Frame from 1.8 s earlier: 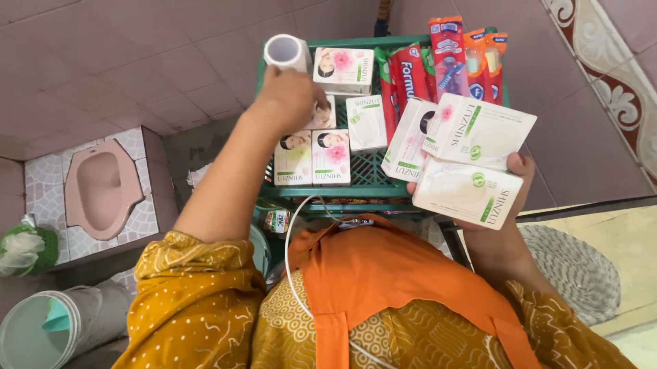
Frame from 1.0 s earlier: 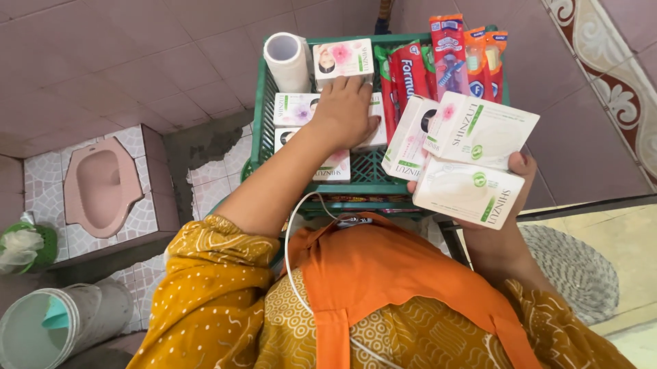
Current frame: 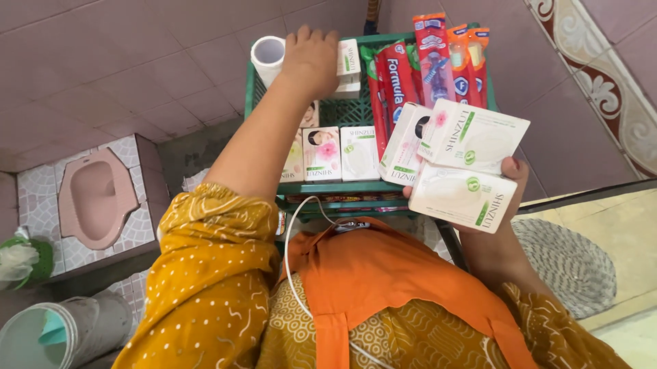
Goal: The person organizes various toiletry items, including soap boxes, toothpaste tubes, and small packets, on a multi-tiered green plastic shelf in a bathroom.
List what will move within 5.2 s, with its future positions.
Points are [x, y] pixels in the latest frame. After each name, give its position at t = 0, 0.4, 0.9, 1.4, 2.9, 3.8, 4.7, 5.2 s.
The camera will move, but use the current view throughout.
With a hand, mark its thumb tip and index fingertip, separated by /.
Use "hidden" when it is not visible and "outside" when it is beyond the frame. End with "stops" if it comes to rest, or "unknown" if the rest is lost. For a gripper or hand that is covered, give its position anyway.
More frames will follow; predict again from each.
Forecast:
Shinzui soap box with face and pink flower: [335, 57] [346, 88] [341, 93] [351, 101] [345, 117] stops
white soap box with green logo: [347, 86] [347, 86] [347, 86] [347, 86] [346, 80] hidden [322, 80] [322, 80]
Shinzui soap box with face and pink flower: [407, 145] [410, 144] [407, 147] [403, 147] [406, 148] [395, 150] [387, 147] [390, 148]
Shinzui soap box, white back and pink flower front: [475, 136] [480, 137] [475, 142] [472, 141] [474, 141] [459, 140] [449, 135] [452, 136]
white Shinzui soap box with green stripe: [462, 196] [465, 195] [462, 201] [458, 201] [462, 201] [450, 201] [443, 196] [445, 198]
left hand: [331, 77]/[332, 40] [342, 114]/[338, 87] [333, 117]/[341, 79] [352, 127]/[351, 90] [335, 57]/[309, 59] [365, 95]/[362, 64] [342, 129]/[351, 114] [367, 135]/[357, 95]
right hand: [513, 157]/[448, 119] [519, 156]/[461, 112] [515, 163]/[452, 121] [510, 162]/[446, 115] [517, 158]/[456, 115] [501, 158]/[436, 120] [486, 147]/[426, 117] [487, 154]/[424, 118]

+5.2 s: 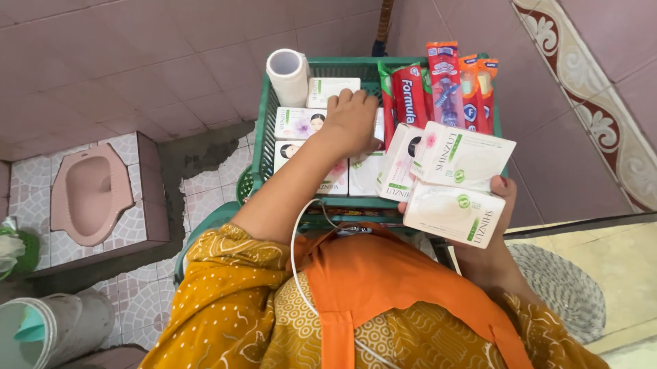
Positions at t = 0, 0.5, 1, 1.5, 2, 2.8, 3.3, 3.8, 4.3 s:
Shinzui soap box with face and pink flower: [359, 125] [348, 122] [318, 115] [312, 115] [325, 113] stops
Shinzui soap box with face and pink flower: [332, 175] [332, 175] [332, 175] [332, 175] [332, 175] [345, 156] [309, 157] [301, 160] [310, 157]
left hand: [378, 147]/[371, 109] [351, 120]/[360, 98] [336, 140]/[347, 111] [323, 152]/[334, 121] [331, 139]/[341, 108] [358, 153]/[352, 124] [320, 162]/[305, 130] [354, 161]/[339, 123] [317, 174]/[299, 126]

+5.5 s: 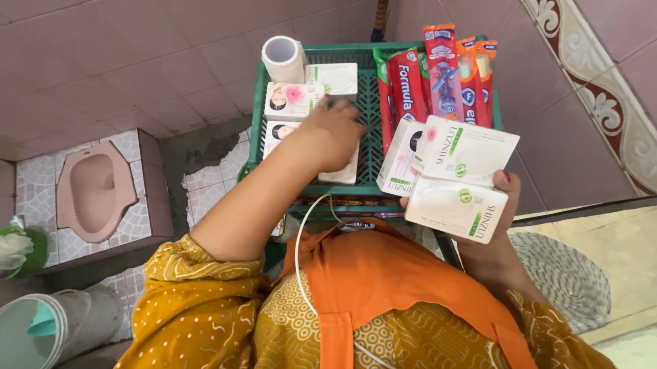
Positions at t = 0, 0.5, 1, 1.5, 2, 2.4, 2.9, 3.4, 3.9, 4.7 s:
Shinzui soap box with face and pink flower: [402, 158] [399, 158] [403, 159] [401, 157] [352, 136] [307, 130] [343, 156] stops
Shinzui soap box, white back and pink flower front: [466, 151] [462, 151] [466, 151] [464, 149] [405, 113] [463, 96] [447, 103] [437, 119] [404, 151] [389, 155]
white Shinzui soap box with green stripe: [456, 208] [452, 210] [458, 211] [456, 208] [400, 176] [442, 159] [416, 155] [378, 157] [370, 148] [370, 148]
left hand: [343, 156]/[357, 138] [361, 169]/[360, 151] [354, 162]/[346, 148] [309, 165]/[288, 122] [352, 145]/[338, 97] [303, 138]/[277, 84] [358, 189]/[350, 128] [355, 194]/[349, 130] [355, 197]/[348, 133] [350, 201]/[352, 136]
right hand: [501, 170]/[443, 131] [495, 172]/[437, 130] [502, 170]/[444, 130] [500, 165]/[448, 130] [445, 134]/[386, 100] [498, 126]/[446, 90] [463, 131]/[443, 105] [434, 150]/[436, 114] [393, 190]/[394, 145] [392, 207]/[385, 130]

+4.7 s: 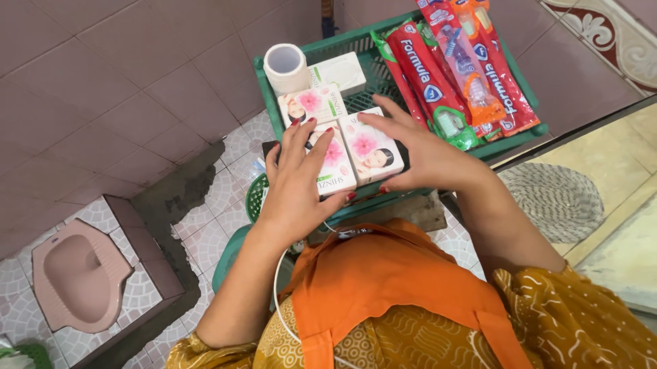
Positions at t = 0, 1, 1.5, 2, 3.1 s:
Shinzui soap box, white back and pink flower front: [372, 144] [396, 157] [394, 162] [379, 149] [372, 142]
left hand: [346, 198]/[331, 134] [348, 201]/[332, 137] [350, 200]/[333, 134] [346, 200]/[327, 135] [344, 200]/[296, 122]
right hand: [388, 193]/[361, 120] [399, 111]/[383, 88] [379, 183]/[404, 120] [401, 194]/[380, 104] [381, 76]/[390, 41]

